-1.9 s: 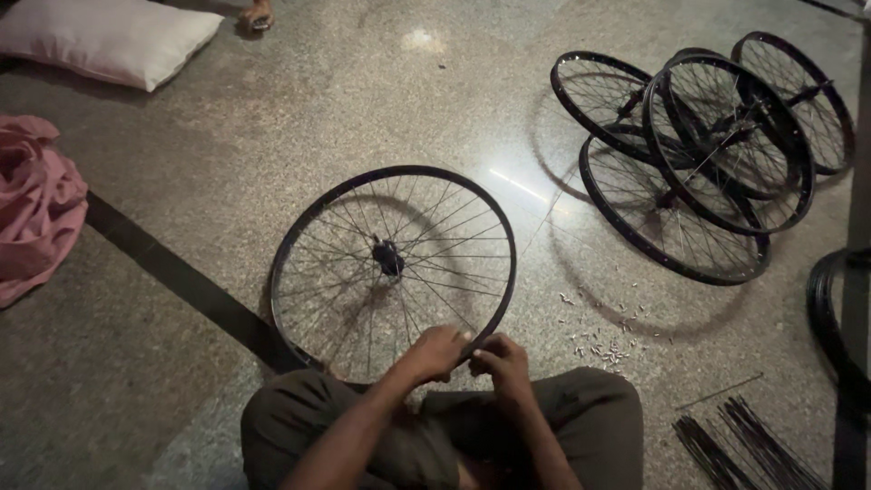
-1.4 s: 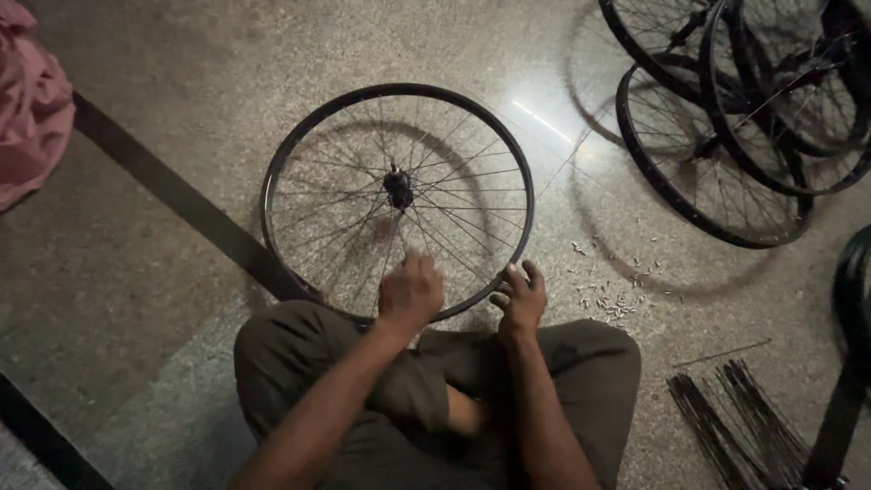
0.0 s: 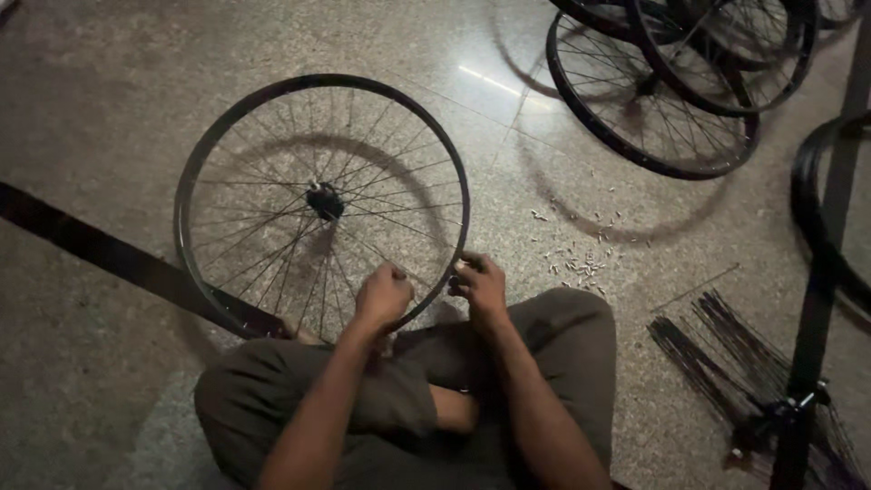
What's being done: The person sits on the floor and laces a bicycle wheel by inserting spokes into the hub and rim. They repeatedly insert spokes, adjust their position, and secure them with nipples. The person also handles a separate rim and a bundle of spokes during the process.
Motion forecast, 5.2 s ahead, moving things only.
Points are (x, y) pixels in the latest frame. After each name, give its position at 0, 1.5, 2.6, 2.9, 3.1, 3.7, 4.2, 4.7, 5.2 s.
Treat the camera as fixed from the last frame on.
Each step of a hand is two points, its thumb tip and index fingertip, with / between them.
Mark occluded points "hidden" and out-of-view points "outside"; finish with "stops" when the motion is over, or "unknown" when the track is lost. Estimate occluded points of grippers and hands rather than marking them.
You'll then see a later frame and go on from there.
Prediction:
laced black bicycle wheel: (321, 208) (319, 219) (309, 220) (308, 220) (313, 220) (300, 211) (308, 193) (309, 194) (305, 200)
left hand: (407, 283)/(397, 278) (417, 269)/(404, 266) (413, 260)/(398, 258) (412, 261)/(398, 260) (413, 260)/(396, 255) (409, 239)/(401, 243) (406, 233)/(395, 232) (406, 231)/(387, 230) (399, 234)/(381, 230)
right hand: (460, 267)/(460, 258) (532, 232)/(539, 232) (419, 303)/(414, 296) (424, 290)/(422, 286) (424, 294)/(422, 290) (419, 258)/(423, 250) (414, 253)/(418, 248) (414, 255)/(416, 249) (412, 259)/(416, 255)

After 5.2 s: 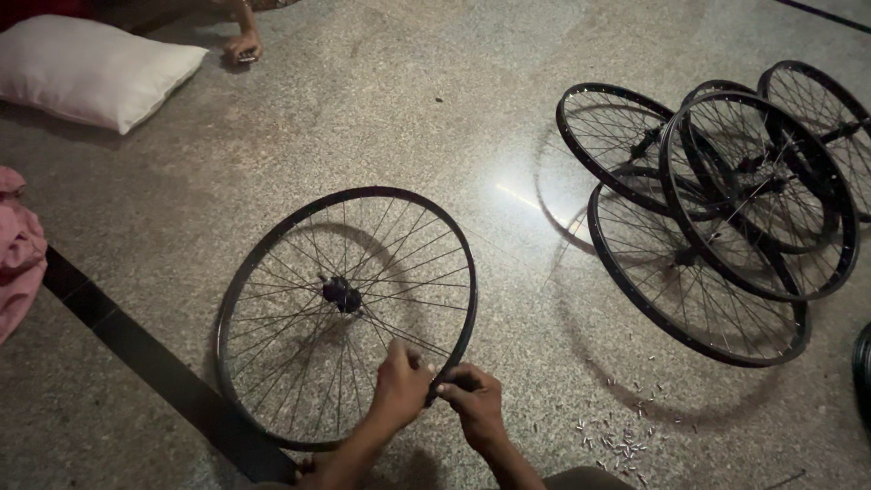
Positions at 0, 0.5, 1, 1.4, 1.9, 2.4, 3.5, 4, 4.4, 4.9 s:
left hand: (431, 359)/(414, 352) (439, 360)/(435, 370) (440, 367)/(436, 372) (442, 362)/(435, 377) (444, 379)/(443, 386) (442, 380)/(431, 393) (446, 367)/(440, 359) (447, 360)/(446, 372) (445, 365)/(445, 380) (447, 369)/(451, 378)
right hand: (440, 388)/(445, 383) (442, 384)/(446, 381) (447, 383)/(449, 381) (510, 351)/(503, 338) (495, 342)/(492, 338) (484, 353)/(481, 347) (453, 386)/(453, 383) (453, 388)/(452, 385) (453, 384)/(458, 376) (456, 381)/(455, 376)

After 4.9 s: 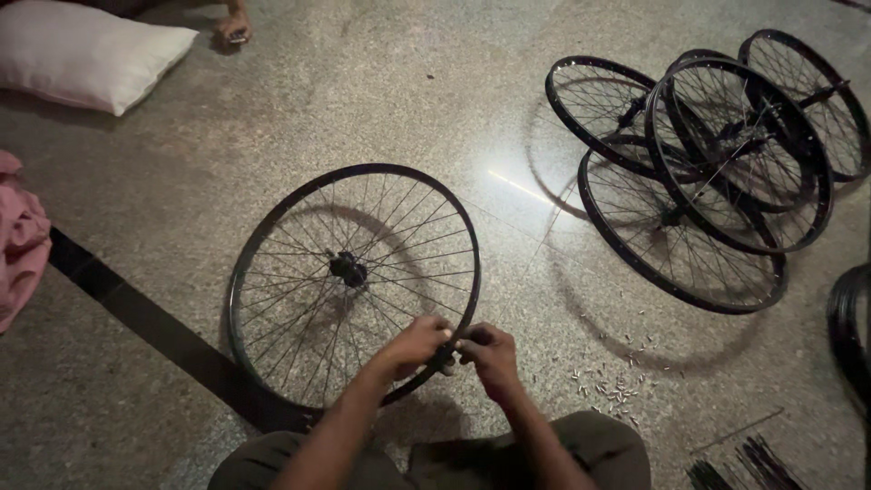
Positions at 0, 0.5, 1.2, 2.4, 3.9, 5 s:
laced black bicycle wheel: (354, 284) (355, 283) (354, 277) (357, 276) (473, 128) (473, 128)
bare black wheel rim: (852, 333) (852, 333) (852, 333) (852, 333) outside outside
left hand: (452, 331)/(456, 339) (447, 328)/(445, 340) (443, 331)/(447, 343) (443, 332)/(440, 344) (291, 370)/(289, 354) (224, 285)/(218, 267)
right hand: (460, 342)/(460, 338) (456, 347)/(456, 342) (454, 344)/(453, 342) (465, 332)/(463, 330) (779, 401)/(809, 391) outside

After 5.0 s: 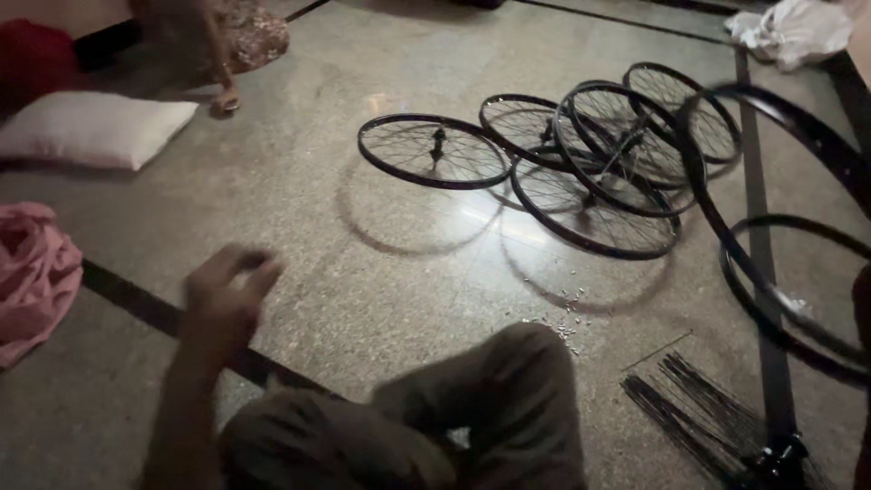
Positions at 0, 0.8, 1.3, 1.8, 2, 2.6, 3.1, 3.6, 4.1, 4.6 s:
bare black wheel rim: (796, 231) (377, 229) (400, 233) (411, 249) (435, 248) (453, 264) stops
left hand: (276, 268)/(269, 259) (240, 296)/(267, 301) (239, 296)/(269, 290) (264, 303)/(261, 298) (313, 330)/(307, 330) (304, 340)/(299, 338) (308, 347)/(302, 338) (318, 330)/(316, 323) (322, 319)/(321, 314) (319, 336)/(311, 329)
right hand: outside/(847, 260) (548, 267)/(526, 268) (551, 276)/(523, 286) (531, 278)/(522, 290) (532, 286)/(523, 297) (497, 314)/(494, 309) (492, 319)/(494, 321) (489, 308)/(489, 307) stops

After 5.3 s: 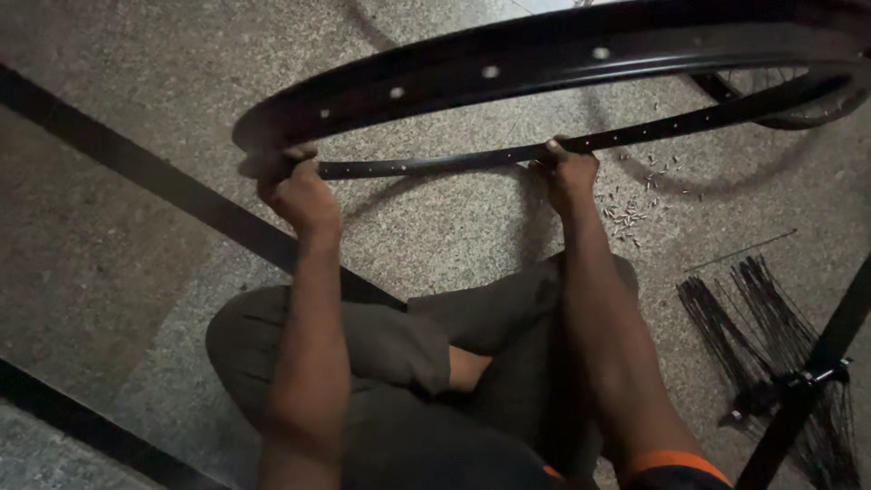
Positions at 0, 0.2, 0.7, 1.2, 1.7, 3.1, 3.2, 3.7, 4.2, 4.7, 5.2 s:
bare black wheel rim: (551, 98) (551, 83) (357, 83) (385, 118) (375, 94) (405, 114) stops
hub with loose spokes: (753, 399) (753, 399) (753, 399) (753, 399) (753, 399) (749, 417) (756, 419) (821, 473) (584, 444) (556, 419) (442, 306)
left hand: (310, 157)/(302, 149) (309, 156)/(306, 147) (246, 185)/(239, 184) (303, 195)/(296, 194) (307, 182)/(287, 171) (460, 218)/(448, 203) (466, 221)/(456, 207) (592, 362)/(589, 303) (603, 383)/(625, 374) (394, 473)/(490, 481) outside
right hand: (550, 141)/(549, 138) (550, 139)/(549, 137) (501, 166)/(509, 172) (515, 156)/(525, 156) (670, 258)/(693, 248) (683, 374)/(687, 359) (688, 382)/(695, 361) (866, 409)/outside (548, 391)/(534, 349) (601, 313)/(558, 262) (532, 345)/(417, 283)

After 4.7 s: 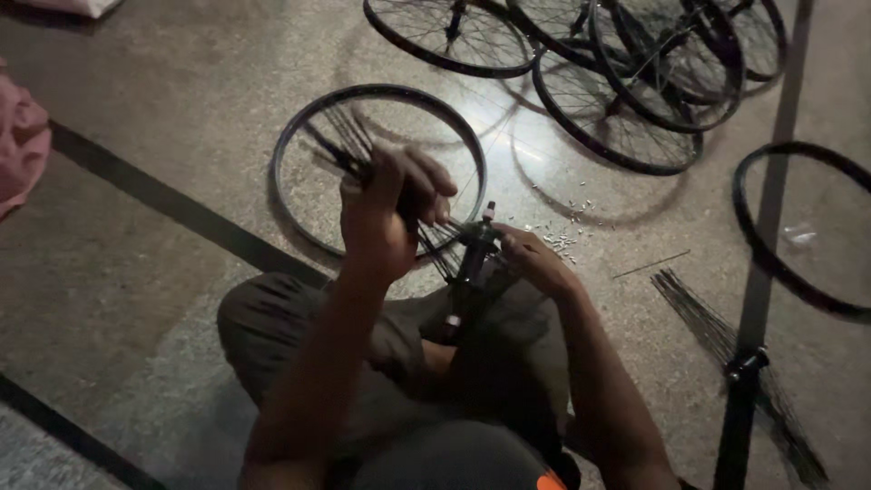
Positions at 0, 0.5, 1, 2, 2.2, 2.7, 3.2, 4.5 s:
hub with loose spokes: (474, 259) (399, 189) (360, 163) (355, 151) (353, 153) (352, 144) (346, 147) (344, 149)
left hand: (376, 148)/(420, 194) (267, 26)/(309, 49) (254, 174)/(280, 179) (272, 201)/(296, 199) (274, 202)/(297, 198) (273, 202)/(295, 198) (338, 189)/(353, 202) (358, 200)/(357, 199)
right hand: (507, 238)/(481, 228) (459, 238)/(386, 228) (417, 209)/(416, 201) (383, 177)/(384, 169) (403, 175)/(403, 177) (402, 218)/(400, 214) (383, 218)/(379, 213) (381, 220)/(379, 224)

